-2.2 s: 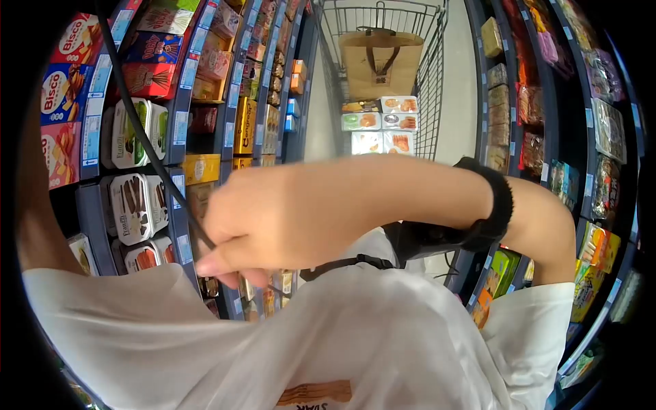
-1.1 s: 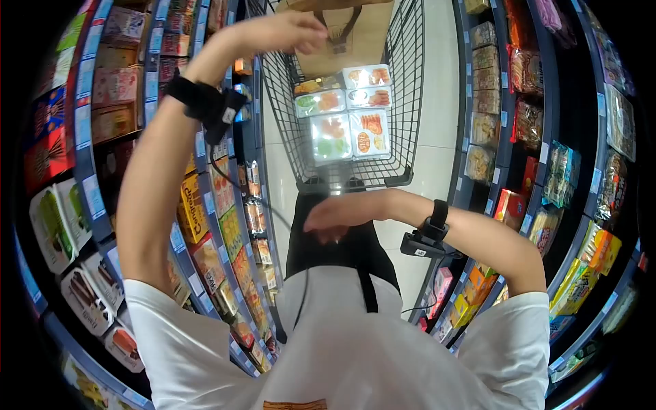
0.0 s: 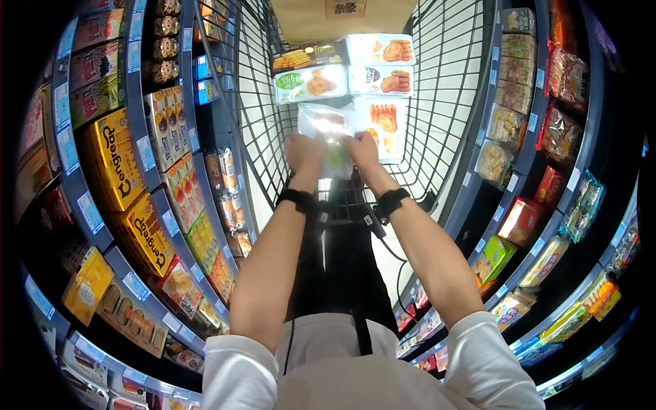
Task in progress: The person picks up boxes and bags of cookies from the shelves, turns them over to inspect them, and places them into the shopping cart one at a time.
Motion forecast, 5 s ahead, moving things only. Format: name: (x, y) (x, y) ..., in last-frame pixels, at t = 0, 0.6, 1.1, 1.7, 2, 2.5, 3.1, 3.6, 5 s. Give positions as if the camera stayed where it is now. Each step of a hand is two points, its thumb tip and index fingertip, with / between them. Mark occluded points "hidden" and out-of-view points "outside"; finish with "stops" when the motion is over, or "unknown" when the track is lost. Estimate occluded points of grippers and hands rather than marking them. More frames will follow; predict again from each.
large white cookie bag with green label: (327, 138) (559, 235) hidden outside outside (276, 403) (313, 393) (291, 399) outside
wire shopping cart: (338, 77) (338, 77) (338, 77) (338, 77) (339, 44) (344, 42) (378, 166) (351, 236) (291, 365)
left hand: (318, 137)/(296, 137) outside/(587, 355) unknown
right hand: (341, 139)/(351, 138) (572, 247)/(539, 177) unknown

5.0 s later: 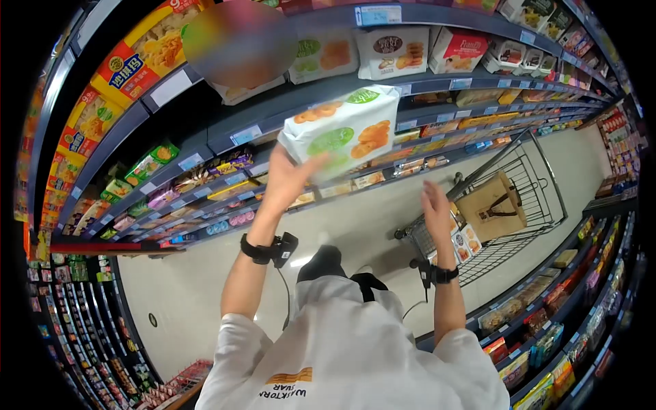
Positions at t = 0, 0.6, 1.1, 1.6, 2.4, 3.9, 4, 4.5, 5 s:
large white cookie bag with green label: (341, 133) (318, 63) (319, 71) (322, 69) stops
large white cookie bag with orange label: (461, 249) (461, 249) (461, 249) (461, 249) (461, 249) (426, 266) (435, 261) (443, 221) (295, 149)
left hand: (325, 156)/(315, 135) (288, 79)/(279, 66) (298, 82)/(286, 79) (299, 88)/(288, 80) (374, 144)/(377, 137) (448, 245)/(445, 240) (454, 240)/(451, 234) (428, 200)/(430, 187) (212, 163)/(198, 142)
right hand: (423, 195)/(427, 183) (344, 65)/(345, 62) (354, 75)/(366, 59) (349, 85)/(359, 61) (422, 181)/(429, 173) (456, 258)/(454, 263) (462, 256)/(461, 261) (464, 232)/(482, 228) (285, 167)/(291, 147)

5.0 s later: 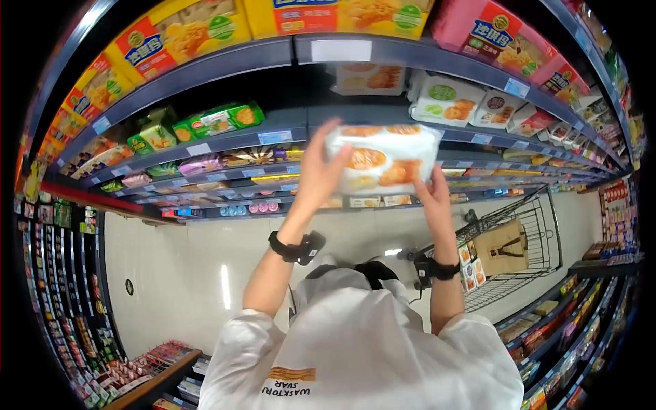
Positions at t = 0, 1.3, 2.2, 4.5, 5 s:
large white cookie bag with orange label: (382, 159) (374, 89) stops
small white cookie pack with brown label: (469, 284) (469, 284) (469, 284) (470, 279) (497, 280)
left hand: (354, 153)/(336, 122) (352, 99)/(335, 79) (475, 281)/(470, 280) (480, 266)/(473, 273) (472, 276)/(470, 269)
right hand: (416, 181)/(421, 164) (394, 130)/(411, 108) (469, 290)/(468, 287) (467, 287)/(469, 282) (500, 288)/(499, 291)

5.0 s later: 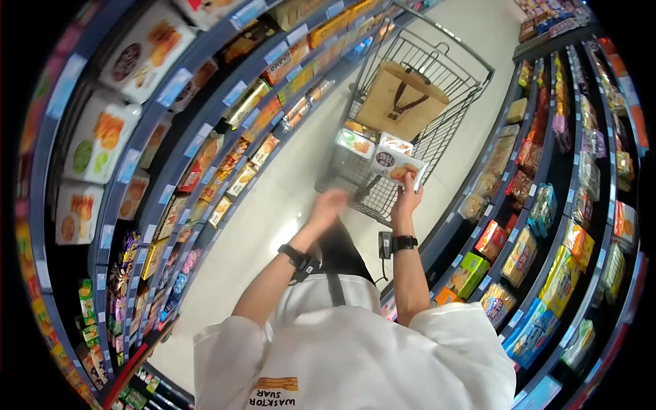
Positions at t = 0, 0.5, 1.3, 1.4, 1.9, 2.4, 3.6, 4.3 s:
small white cookie pack with brown label: (398, 167) (240, 207) (202, 103) (203, 101) (209, 93) (201, 90) stops
left hand: (345, 201)/(341, 190) (214, 227)/(202, 211) (192, 120)/(185, 124) (191, 111)/(183, 115) (192, 114)/(180, 115) (210, 173)/(220, 179) (354, 163)/(352, 162) (351, 172)/(349, 172)
right hand: (407, 175)/(414, 174) (264, 209)/(263, 195) (217, 77)/(223, 75) (219, 76)/(224, 75) (224, 80)/(229, 66) (276, 150)/(279, 141) (376, 169)/(374, 169) (366, 147)/(369, 151)

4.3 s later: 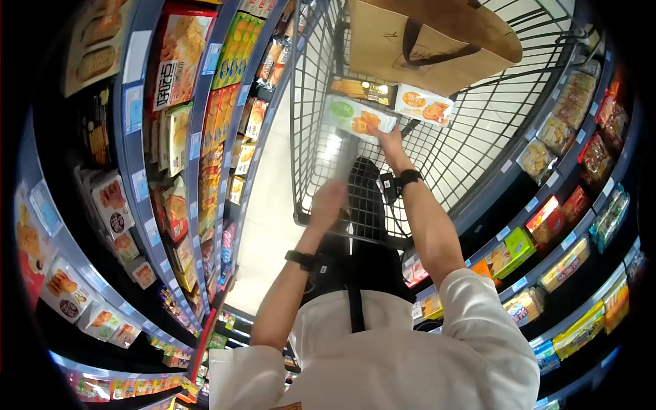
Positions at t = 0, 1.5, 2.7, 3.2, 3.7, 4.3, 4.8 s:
small white cookie pack with green label: (360, 119) (191, 320) (149, 261) (134, 255) stops
left hand: (342, 190)/(341, 184) (192, 333)/(188, 326) (147, 283)/(147, 278) (220, 300)/(228, 296) (311, 306)/(315, 302) (399, 209)/(396, 200) (408, 144)/(399, 131)
right hand: (370, 126)/(381, 120) (191, 329)/(181, 321) (141, 261)/(131, 249) (238, 311)/(232, 299) (345, 312)/(346, 297) (441, 189)/(441, 174) (425, 133)/(426, 129)

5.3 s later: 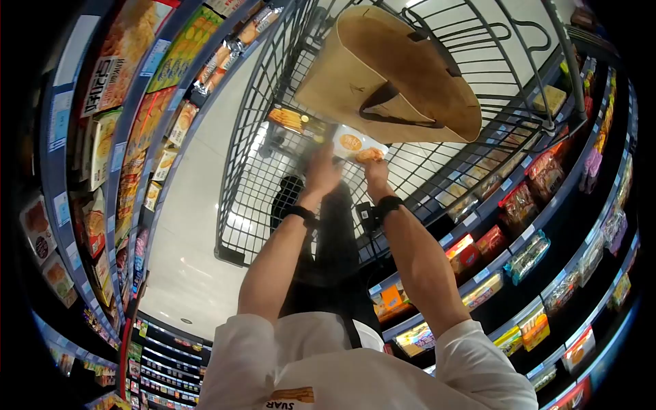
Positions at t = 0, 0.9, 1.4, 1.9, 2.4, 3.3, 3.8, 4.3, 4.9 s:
small white cookie pack with orange label: (360, 147) (362, 168) (362, 246) (255, 393) (164, 389) (86, 332) (81, 321) stops
left hand: (341, 164)/(331, 141) (341, 178)/(330, 158) (325, 252)/(315, 231) (237, 391)/(216, 386) (171, 392)/(159, 388) (99, 342)/(92, 336) (89, 327)/(84, 324) (87, 324)/(84, 318) (93, 328)/(87, 321)
right hand: (364, 156)/(365, 157) (380, 179)/(374, 175) (387, 271)/(389, 251) (297, 402)/(295, 393) (176, 395)/(164, 387) (90, 330)/(80, 320) (81, 320)/(74, 313) (81, 315)/(73, 302) (91, 317)/(80, 303)

